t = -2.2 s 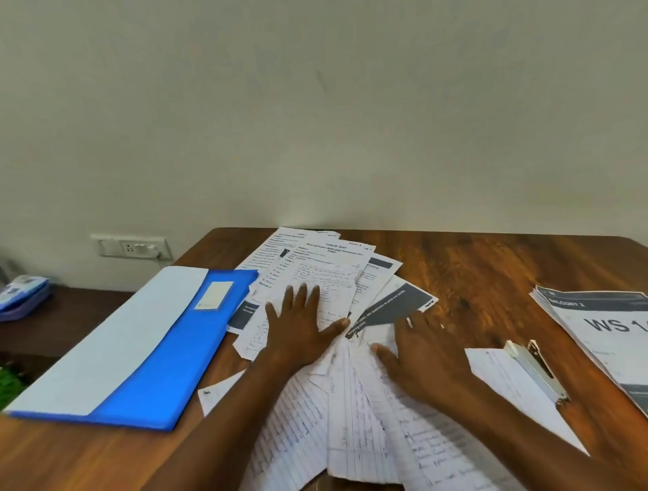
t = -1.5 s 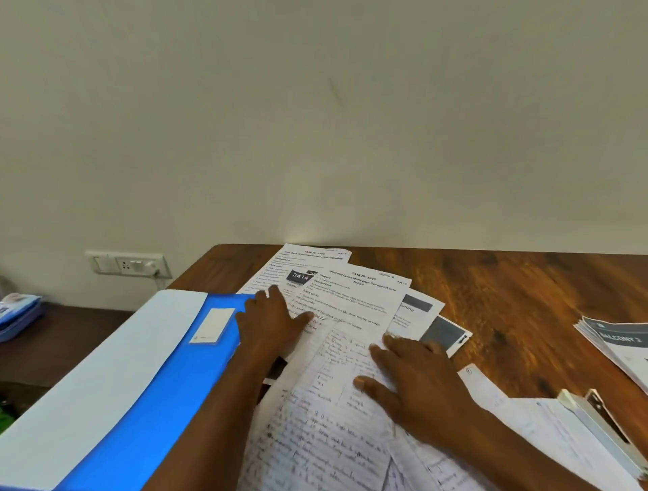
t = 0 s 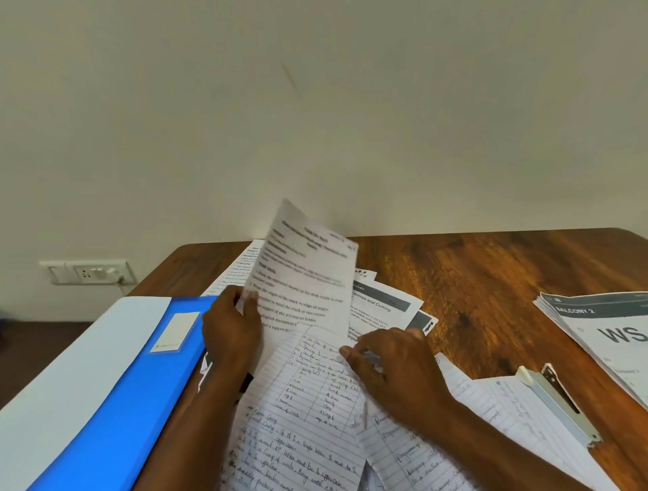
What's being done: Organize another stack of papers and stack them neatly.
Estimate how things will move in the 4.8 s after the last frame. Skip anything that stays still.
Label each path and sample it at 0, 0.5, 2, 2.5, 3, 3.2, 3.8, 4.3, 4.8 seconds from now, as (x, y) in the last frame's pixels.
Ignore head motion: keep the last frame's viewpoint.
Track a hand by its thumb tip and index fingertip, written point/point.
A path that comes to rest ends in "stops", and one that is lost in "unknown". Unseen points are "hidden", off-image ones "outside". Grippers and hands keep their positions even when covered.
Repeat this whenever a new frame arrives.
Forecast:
printed sheet titled Task ID 3649: (299, 283) (341, 246) (345, 303) (347, 304) (328, 298) (338, 307) (368, 310) (387, 316) (399, 325)
printed sheet 2946 Kitchen: (381, 309) hidden (413, 304) (411, 290) (413, 305) (419, 307) (489, 224) (478, 300) (487, 309)
left hand: (253, 287)/(252, 299) (292, 273)/(289, 267) (307, 309)/(305, 300) (307, 308)/(305, 299) (291, 310)/(287, 293) (296, 314)/(295, 297) (320, 292)/(318, 290) (337, 301)/(331, 290) (341, 309)/(344, 294)
right hand: (346, 342)/(360, 356) (432, 277)/(401, 289) (402, 337)/(395, 310) (397, 334)/(390, 324) (446, 298)/(447, 282) (446, 296)/(451, 279) (551, 189)/(556, 181) (490, 228)/(481, 219) (471, 240)/(461, 226)

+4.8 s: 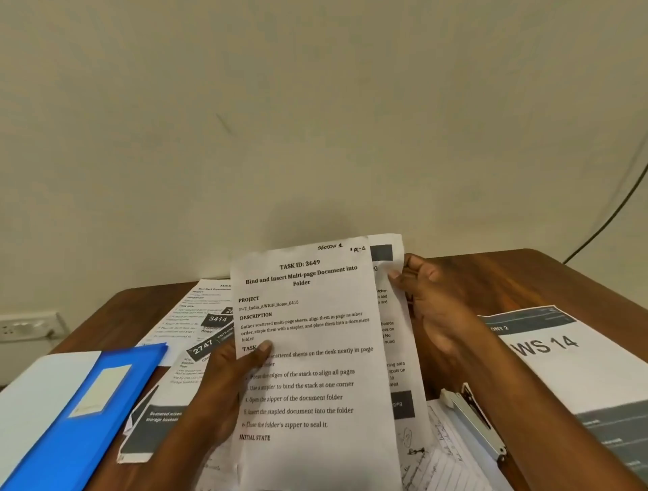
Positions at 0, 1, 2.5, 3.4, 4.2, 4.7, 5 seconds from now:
printed sheet titled Task ID 3649: (312, 364) (327, 348) (292, 307) (269, 356) stops
printed sheet 2747 Entrance/Balcony: (208, 356) (208, 356) (208, 356) (336, 335) (346, 332) (362, 363) (364, 347)
left hand: (272, 350)/(277, 333) (285, 341)/(253, 309) (267, 323)/(254, 317) (249, 367)/(244, 355) (250, 366)/(246, 353) stops
right hand: (388, 273)/(379, 261) (359, 296)/(360, 275) (345, 293)/(333, 273) (348, 370)/(367, 363) (383, 350)/(385, 338) (375, 356)/(379, 342) (394, 321)/(386, 316)

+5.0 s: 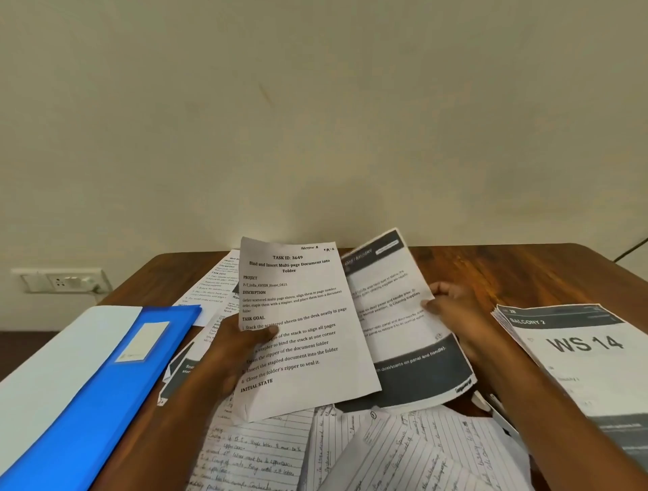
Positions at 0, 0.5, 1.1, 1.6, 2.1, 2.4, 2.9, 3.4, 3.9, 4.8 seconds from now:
printed sheet titled Task ID 3649: (301, 324) (299, 320) (291, 318) (264, 321) (258, 318) (251, 320) (243, 333) (253, 329) (252, 330) (303, 313)
printed sheet 2747 Entrance/Balcony: (397, 324) (404, 310) (405, 341) (402, 371) (464, 365) stops
printed sheet 3414 Living Room: (245, 287) (245, 287) (245, 287) (245, 287) (320, 297) (322, 332) (342, 344) (350, 342) (350, 329) (378, 291)
left hand: (280, 331)/(276, 319) (281, 331)/(276, 319) (273, 329)/(268, 314) (245, 334)/(242, 321) (244, 333)/(241, 319) (233, 329)/(227, 319) (225, 341)/(218, 328) (234, 340)/(229, 326) (234, 337)/(229, 325) (278, 313)/(277, 302)
right hand: (425, 304)/(417, 299) (426, 301)/(420, 292) (431, 313)/(435, 289) (453, 345)/(445, 326) (309, 353)/(293, 325) (313, 338)/(308, 318) (367, 348)/(361, 324) (356, 327)/(379, 297) (388, 302)/(396, 284) (399, 234)/(397, 228)

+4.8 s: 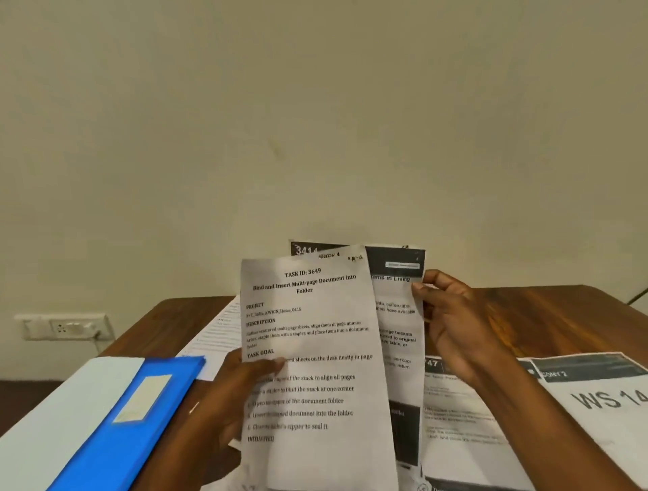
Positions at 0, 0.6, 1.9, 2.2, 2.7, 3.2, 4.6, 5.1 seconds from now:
printed sheet titled Task ID 3649: (312, 366) (315, 326) (335, 328) (327, 331) (303, 315) (307, 339) (336, 349) (349, 336)
printed sheet 2747 Entrance/Balcony: (471, 430) (471, 430) (471, 430) (471, 430) (471, 430) (521, 450) (456, 333) (383, 215)
printed sheet 3414 Living Room: (393, 349) (392, 279) (329, 219) hidden hidden hidden hidden hidden
left hand: (286, 367)/(285, 354) (285, 341)/(280, 330) (300, 335)/(272, 309) (294, 339)/(281, 329) (278, 334)/(267, 333) (289, 347)/(279, 344) (313, 359)/(302, 349) (309, 350)/(303, 336)
right hand: (409, 284)/(406, 278) (410, 262)/(402, 254) (379, 300)/(382, 284) (371, 307)/(378, 291) (387, 280)/(382, 300) (510, 419)/(532, 382) (450, 275)/(440, 265) (432, 248)/(432, 234)

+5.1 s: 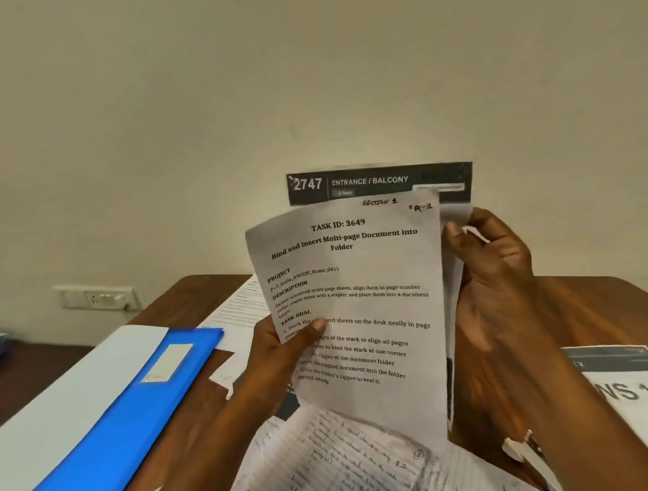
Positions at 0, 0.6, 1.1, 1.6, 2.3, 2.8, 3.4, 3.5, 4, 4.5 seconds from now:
printed sheet titled Task ID 3649: (359, 314) (355, 304) (365, 322) (327, 317) (257, 460) (271, 457) (277, 443) (276, 442) (277, 438) (273, 400)
printed sheet 2747 Entrance/Balcony: (390, 187) (364, 181) hidden hidden hidden hidden hidden hidden hidden hidden
printed sheet 2659 Living Room: hidden hidden hidden hidden (325, 347) (346, 377) (340, 365) (343, 363) (357, 373) (358, 280)
left hand: (319, 326)/(314, 313) (322, 312)/(284, 292) (337, 341)/(322, 324) (294, 321)/(295, 312) (229, 423)/(224, 405) (240, 422)/(240, 388) (262, 408)/(240, 361) (265, 409)/(243, 359) (259, 411)/(241, 375) (235, 394)/(238, 384)
right hand: (445, 229)/(445, 214) (403, 262)/(402, 250) (385, 284)/(398, 273) (380, 293)/(371, 277) (330, 395)/(327, 359) (369, 370)/(370, 348) (382, 333)/(378, 331) (382, 333)/(378, 332) (373, 339)/(374, 334) (421, 246)/(423, 241)

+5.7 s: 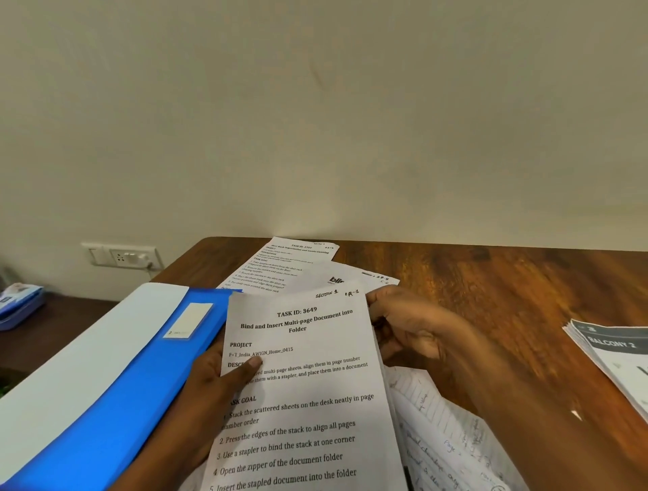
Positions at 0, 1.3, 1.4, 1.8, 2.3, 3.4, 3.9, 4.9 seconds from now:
printed sheet titled Task ID 3649: (302, 395) (300, 401) (299, 399) (300, 389) (293, 370) (298, 378) (273, 380) (276, 378)
white blinkit sheet: (339, 280) (369, 306) (368, 300) (368, 286) (392, 221) hidden hidden hidden
white printed task sheet with small text: (278, 265) (278, 265) (278, 265) (278, 265) (278, 265) (278, 265) (278, 265) (339, 305)
left hand: (261, 360)/(262, 343) (258, 362)/(261, 348) (257, 362)/(261, 347) (257, 360)/(259, 341) (243, 354)/(244, 335) (244, 344)/(210, 311) (213, 345)/(202, 328) (221, 344)/(204, 324)
right hand: (367, 321)/(345, 321) (397, 309)/(414, 278) (399, 297)/(423, 274) (411, 280)/(412, 271) (469, 199)/(478, 194) (331, 291)/(319, 311) (307, 309)/(290, 294) (365, 293)/(379, 275)

